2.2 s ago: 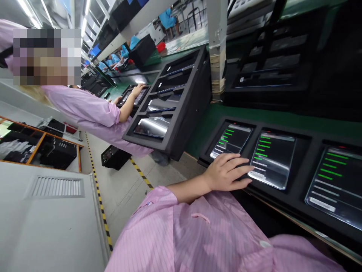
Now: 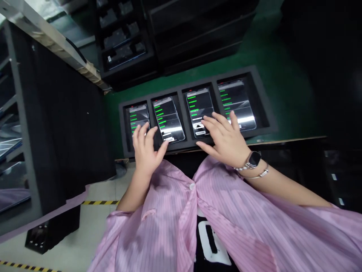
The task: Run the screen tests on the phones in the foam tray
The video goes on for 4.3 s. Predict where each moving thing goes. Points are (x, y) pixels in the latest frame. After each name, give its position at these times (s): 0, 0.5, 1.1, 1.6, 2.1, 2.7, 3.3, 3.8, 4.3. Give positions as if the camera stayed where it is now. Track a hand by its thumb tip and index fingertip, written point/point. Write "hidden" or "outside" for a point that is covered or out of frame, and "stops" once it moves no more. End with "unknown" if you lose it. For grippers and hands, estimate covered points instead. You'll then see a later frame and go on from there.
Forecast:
left hand: (164, 141)/(155, 128) (143, 146)/(133, 137) (143, 139)/(131, 124) (145, 93)/(142, 99) (179, 84)/(175, 86) (155, 141)/(149, 127) (170, 130)/(161, 117) (173, 132)/(162, 119) (143, 136)/(131, 126)
right hand: (200, 141)/(202, 122) (231, 140)/(244, 119) (243, 116)/(250, 94) (214, 65)/(230, 81) (180, 80)/(185, 85) (233, 128)/(228, 117) (202, 122)/(208, 110) (195, 134)/(197, 115) (197, 134)/(198, 114)

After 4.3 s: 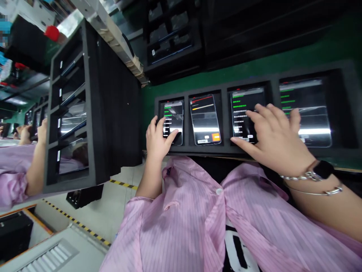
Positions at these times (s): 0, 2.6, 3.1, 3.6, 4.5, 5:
black foam tray with four phones: (225, 117) (225, 117) (225, 117) (225, 117) (225, 117) (232, 109)
right hand: (241, 136)/(246, 112) (293, 147)/(294, 134) (244, 136)/(252, 114) (204, 141)/(205, 119) (315, 123)/(314, 117) outside

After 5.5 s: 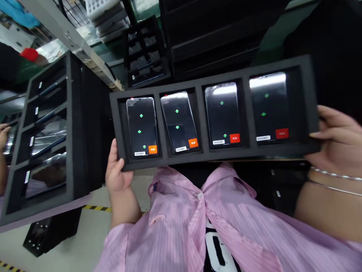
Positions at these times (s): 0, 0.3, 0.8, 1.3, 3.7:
black foam tray with four phones: (201, 118) (201, 127) (192, 131) (230, 113) outside
left hand: (124, 158)/(116, 140) (90, 172)/(100, 148) (123, 156)/(123, 145) (136, 147)/(130, 134) (161, 131)/(156, 122)
right hand: (309, 137)/(307, 106) (286, 135)/(278, 116) (294, 135)/(298, 112) outside unknown

